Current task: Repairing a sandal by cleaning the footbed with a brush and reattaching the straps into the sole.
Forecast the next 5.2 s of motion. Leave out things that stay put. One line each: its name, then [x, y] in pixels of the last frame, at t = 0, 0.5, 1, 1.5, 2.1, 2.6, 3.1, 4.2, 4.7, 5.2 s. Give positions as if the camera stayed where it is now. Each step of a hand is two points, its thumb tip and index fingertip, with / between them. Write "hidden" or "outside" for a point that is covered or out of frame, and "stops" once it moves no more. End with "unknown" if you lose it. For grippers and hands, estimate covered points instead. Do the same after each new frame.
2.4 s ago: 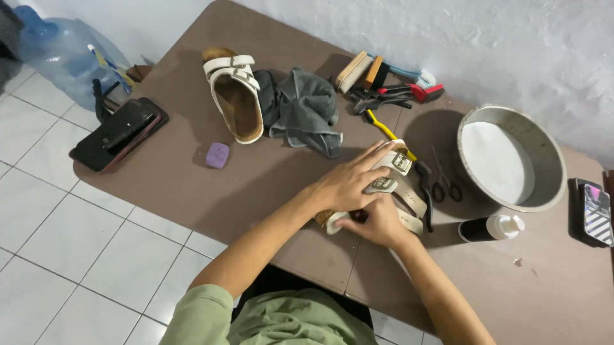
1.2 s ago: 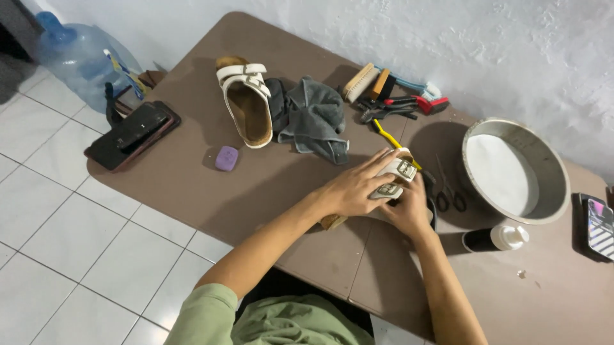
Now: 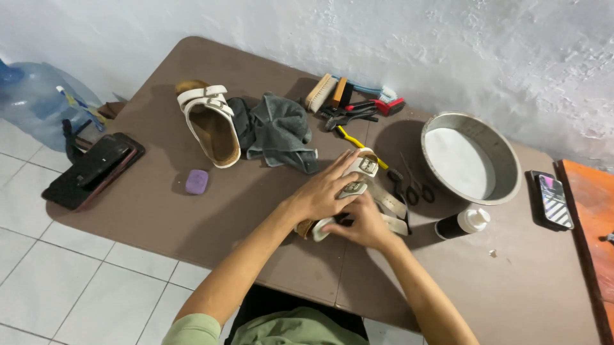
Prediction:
white-headed brush with black handle: [338, 222] [365, 199] [336, 227] [366, 197] [366, 203] [346, 222] [371, 204] [355, 212] [346, 218] [358, 205]
right hand: [321, 231]/[334, 215] [345, 199]/[356, 194] [322, 237]/[329, 225] [346, 198]/[355, 187] [343, 203]/[352, 193] [331, 222]/[341, 210] [350, 204]/[357, 195] [336, 212]/[349, 197] [329, 225]/[341, 212] [335, 208]/[351, 200]

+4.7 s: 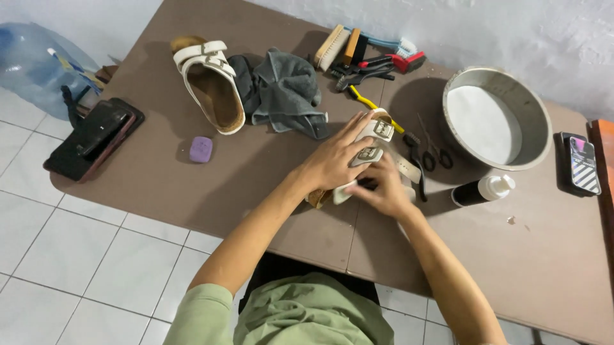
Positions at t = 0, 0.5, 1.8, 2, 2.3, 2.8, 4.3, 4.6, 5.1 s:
white sandal with unbuckled straps: [355, 158] [353, 157] [356, 156] [357, 159] [357, 159] [358, 158] [340, 147] [339, 148] [340, 141]
white-headed brush with black handle: [360, 185] [373, 175] [376, 161] [349, 186] [346, 187] [377, 161] [350, 151] stops
left hand: [370, 166]/[372, 143] [368, 163]/[371, 139] [369, 165]/[373, 140] [372, 169]/[374, 147] [369, 170]/[373, 146] [370, 169]/[374, 143] [346, 139]/[343, 114] [337, 132]/[333, 113] [329, 126]/[331, 99]
right hand: [342, 192]/[354, 179] [349, 174]/[366, 166] [357, 170]/[372, 162] [333, 201]/[342, 189] [329, 206]/[343, 191] [355, 167]/[367, 160] [367, 186]/[352, 157] [359, 209]/[341, 183] [388, 165]/[395, 131]

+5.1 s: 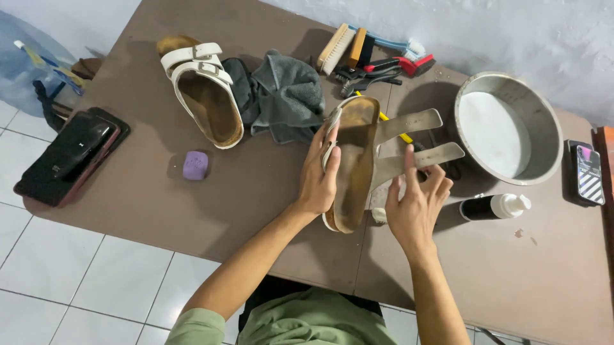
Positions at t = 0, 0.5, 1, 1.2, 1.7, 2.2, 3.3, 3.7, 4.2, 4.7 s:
white-headed brush with black handle: [395, 217] [395, 217] [395, 217] [395, 217] [395, 217] [395, 217] [395, 217] [395, 217] [395, 217] [412, 231]
left hand: [339, 147]/[340, 116] [321, 144]/[331, 114] [356, 170]/[355, 140] [359, 171]/[356, 142] [354, 175]/[356, 146] [358, 180]/[361, 151] [353, 174]/[357, 147] [349, 163]/[353, 134] [354, 161]/[358, 133] [370, 175]/[372, 154]
right hand: [399, 182]/[408, 148] [393, 184]/[395, 165] [393, 187]/[395, 162] [361, 194]/[385, 162] [371, 171]/[380, 159] [368, 188]/[378, 169] [359, 189]/[377, 164] [372, 185]/[376, 165] [358, 220]/[351, 199] [395, 231]/[397, 220]

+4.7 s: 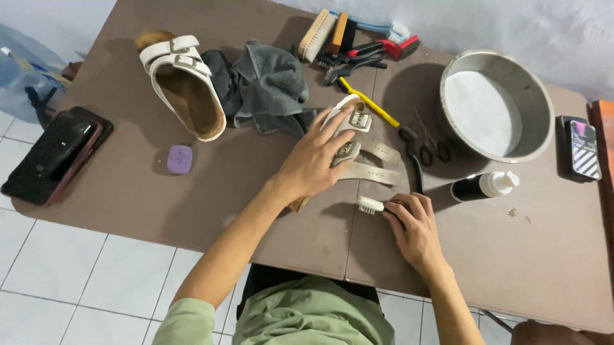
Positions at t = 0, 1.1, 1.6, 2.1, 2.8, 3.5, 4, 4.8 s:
white-headed brush with black handle: [387, 208] [329, 188] [357, 157] [344, 173] [365, 149] [353, 161] [333, 183] [358, 161]
right hand: [384, 215]/[385, 205] [309, 201]/[311, 181] [333, 161]/[342, 151] [323, 178]/[327, 164] [346, 154]/[353, 144] [333, 161]/[338, 150] [314, 187]/[315, 173] [333, 167]/[336, 150]

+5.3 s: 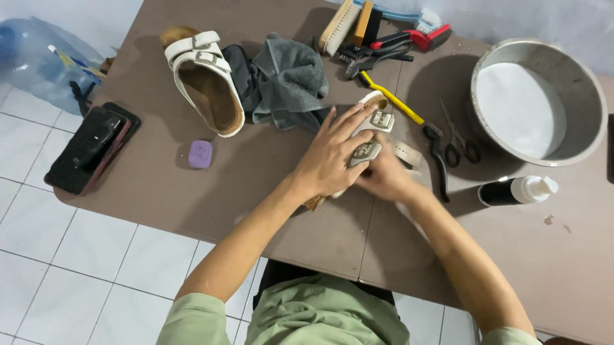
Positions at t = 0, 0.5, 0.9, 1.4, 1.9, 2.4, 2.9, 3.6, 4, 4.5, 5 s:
white-headed brush with black handle: [361, 175] [366, 174] [348, 189] [382, 149] [348, 187] [379, 159] [343, 195] [349, 197] [371, 165] [365, 174] [349, 187]
right hand: [343, 174]/[347, 157] [337, 169]/[348, 148] [328, 194]/[331, 176] [361, 157]/[367, 138] [334, 196]/[334, 181] [361, 162]/[363, 144] [347, 168]/[350, 150] [333, 199]/[335, 183] [343, 167]/[348, 150] [339, 171]/[344, 156] [329, 186]/[336, 171]

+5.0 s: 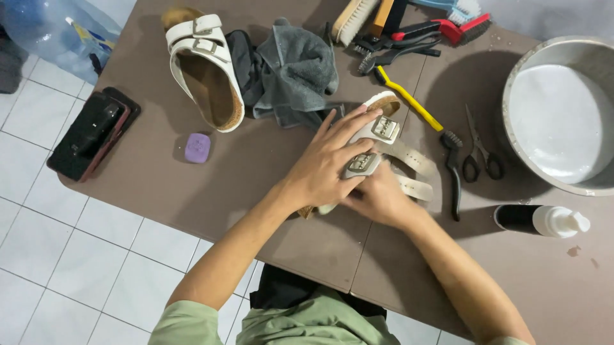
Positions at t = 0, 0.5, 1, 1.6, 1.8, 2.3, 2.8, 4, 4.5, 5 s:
white sandal with unbuckled straps: [355, 155] [356, 155] [354, 154] [355, 153] [349, 147] [342, 145] [340, 137] [343, 141] [362, 154] [351, 166]
white-headed brush with black handle: [349, 196] [379, 169] [347, 197] [337, 209] [369, 170] [391, 204] [379, 208] [392, 197] [421, 191] [483, 189]
left hand: [367, 177]/[373, 152] [369, 174]/[376, 148] [366, 173]/[374, 151] [365, 177]/[372, 152] [356, 160]/[367, 133] [348, 139]/[352, 107] [343, 139]/[344, 102] [344, 146]/[340, 103] [377, 175]/[367, 130] [359, 212]/[337, 156]
right hand: [328, 193]/[337, 178] [355, 164]/[358, 147] [326, 200]/[331, 184] [316, 215]/[321, 198] [350, 176]/[363, 163] [368, 194]/[363, 168] [361, 201]/[351, 185] [384, 170]/[384, 155] [417, 149]/[419, 138] [528, 155]/[476, 166]

